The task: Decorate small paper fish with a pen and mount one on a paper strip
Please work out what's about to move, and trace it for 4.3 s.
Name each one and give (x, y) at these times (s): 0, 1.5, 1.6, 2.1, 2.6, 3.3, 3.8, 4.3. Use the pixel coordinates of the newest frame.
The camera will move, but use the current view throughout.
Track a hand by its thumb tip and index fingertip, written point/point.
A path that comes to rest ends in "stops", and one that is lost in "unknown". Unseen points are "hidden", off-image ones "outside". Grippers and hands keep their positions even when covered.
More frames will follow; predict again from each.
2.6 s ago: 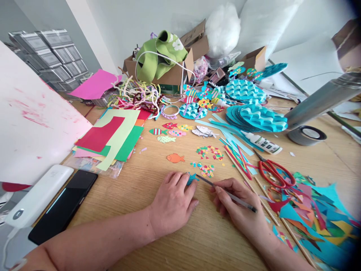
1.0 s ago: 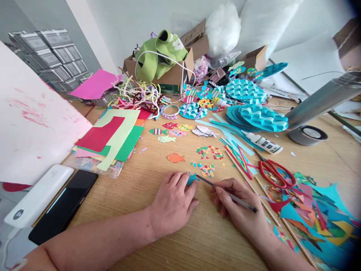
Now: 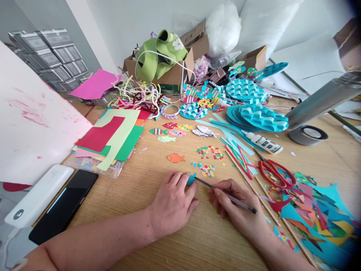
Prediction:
black gel pen: (225, 194) (226, 194) (226, 194) (228, 194) (226, 195) (226, 195) (235, 196) (241, 198)
blue paper fish: (191, 180) (191, 180) (191, 180) (192, 180) (191, 180) (191, 180) (192, 181) (197, 190)
left hand: (198, 201)/(198, 184) (198, 201)/(198, 184) (198, 201)/(198, 184) (198, 201)/(198, 184) (199, 202)/(198, 184) (198, 202)/(198, 184) (199, 202)/(198, 187) (195, 197)/(200, 193)
right hand: (213, 188)/(212, 193) (213, 188)/(212, 192) (214, 188)/(213, 191) (216, 188)/(214, 192) (213, 188)/(213, 192) (214, 188)/(213, 193) (223, 189)/(222, 188) (226, 187)/(228, 187)

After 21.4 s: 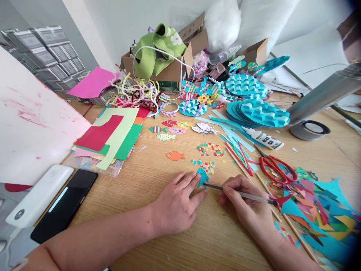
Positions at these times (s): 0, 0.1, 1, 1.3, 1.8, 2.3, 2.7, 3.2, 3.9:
black gel pen: (240, 193) (240, 193) (240, 193) (240, 193) (241, 194) (239, 194) (238, 194) (238, 194) (249, 191)
right hand: (223, 184)/(225, 194) (223, 184)/(224, 193) (222, 184)/(224, 193) (222, 184)/(225, 194) (223, 184)/(225, 195) (222, 185)/(225, 195) (222, 185)/(225, 195) (222, 186)/(224, 196) (231, 181)/(231, 184)

